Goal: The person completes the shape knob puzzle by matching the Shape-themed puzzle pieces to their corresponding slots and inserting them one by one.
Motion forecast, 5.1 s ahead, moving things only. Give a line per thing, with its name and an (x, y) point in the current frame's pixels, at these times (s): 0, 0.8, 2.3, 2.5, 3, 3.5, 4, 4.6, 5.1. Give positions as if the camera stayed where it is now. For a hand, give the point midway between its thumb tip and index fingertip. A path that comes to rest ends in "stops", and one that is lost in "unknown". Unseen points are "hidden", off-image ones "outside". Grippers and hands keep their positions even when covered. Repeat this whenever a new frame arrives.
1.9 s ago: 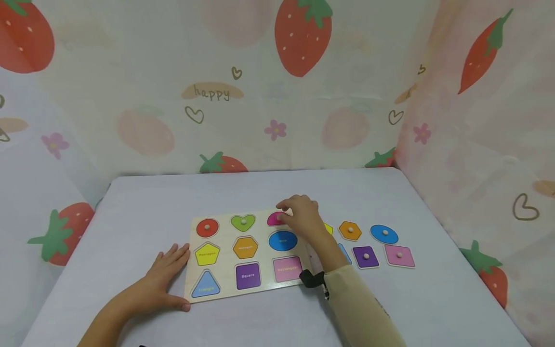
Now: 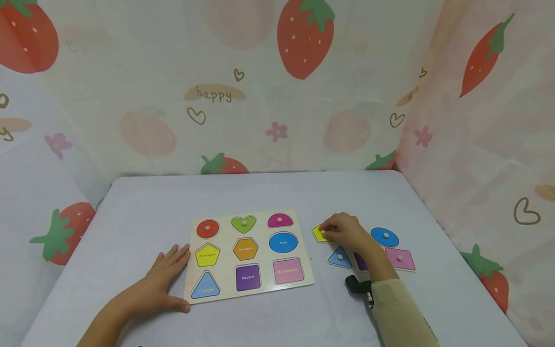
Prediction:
yellow pentagon puzzle piece: (323, 233) (316, 227) (221, 240) (215, 242) (204, 254) stops
right hand: (315, 228) (309, 222) (220, 234) (215, 235) (205, 243) (204, 245) (204, 247) (205, 246) (228, 230)

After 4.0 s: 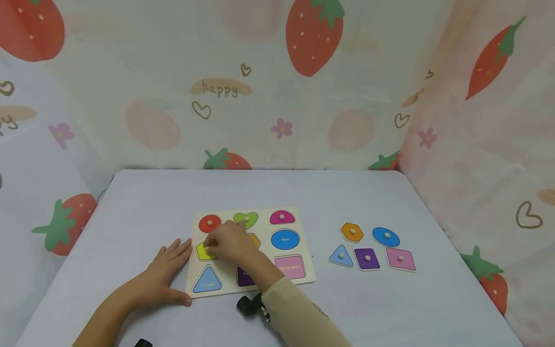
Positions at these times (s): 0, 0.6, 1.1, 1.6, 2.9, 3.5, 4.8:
orange hexagon puzzle piece: (352, 232) (352, 232) (352, 232) (352, 232) (352, 231) (352, 231) (333, 210)
right hand: (207, 242) (208, 242) (231, 226) (287, 206) (341, 223) (343, 227) (324, 208)

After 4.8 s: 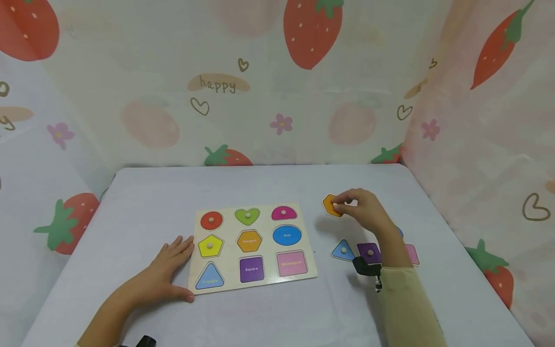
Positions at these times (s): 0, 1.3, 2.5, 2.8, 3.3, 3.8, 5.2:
orange hexagon puzzle piece: (334, 205) (257, 217) (248, 239) stops
right hand: (325, 204) (255, 214) (246, 233) (245, 235) (246, 235) (245, 236) (332, 207)

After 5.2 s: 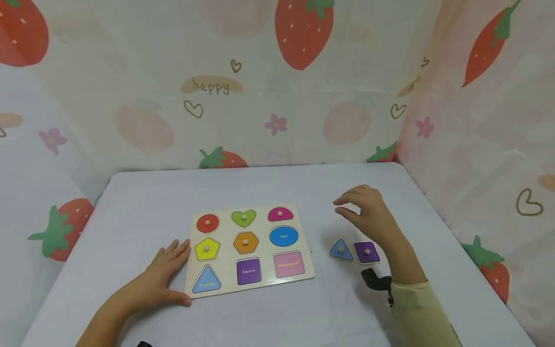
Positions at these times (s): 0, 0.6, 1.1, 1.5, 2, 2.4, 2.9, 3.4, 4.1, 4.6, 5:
blue oval puzzle piece: (385, 229) (385, 229) (385, 229) (385, 229) (386, 229) (386, 229) (379, 210) (344, 194) (302, 204) (290, 214) (284, 225)
right hand: (328, 206) (347, 209) (370, 211) (373, 218) (372, 222) (374, 222) (368, 205) (336, 190) (297, 200) (286, 210) (280, 219)

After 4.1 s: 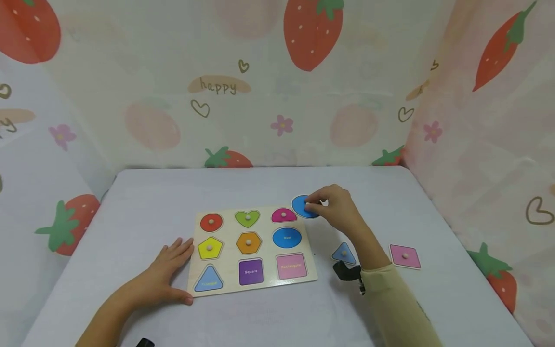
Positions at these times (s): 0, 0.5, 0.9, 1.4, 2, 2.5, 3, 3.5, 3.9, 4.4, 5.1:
blue oval puzzle piece: (306, 206) (294, 216) (288, 226) (286, 234) stops
right hand: (301, 202) (290, 211) (283, 220) (282, 227) (280, 230) (281, 231) (280, 231) (282, 226) (300, 222) (325, 227) (337, 239)

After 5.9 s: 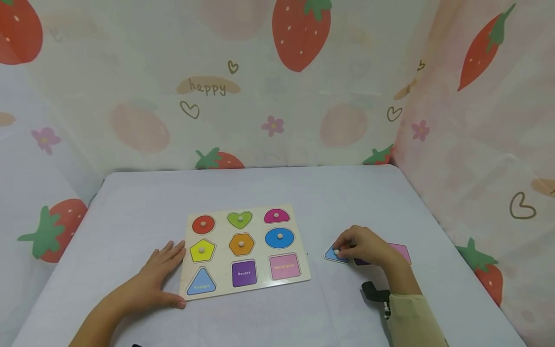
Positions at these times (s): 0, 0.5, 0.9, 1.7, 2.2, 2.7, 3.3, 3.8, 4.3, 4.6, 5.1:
light blue triangle puzzle piece: (336, 253) (336, 253) (330, 248) (282, 243) (242, 255) (209, 265) (193, 279) (193, 284) stops
right hand: (328, 248) (328, 248) (322, 243) (283, 235) (247, 246) (216, 256) (200, 268) (199, 273) stops

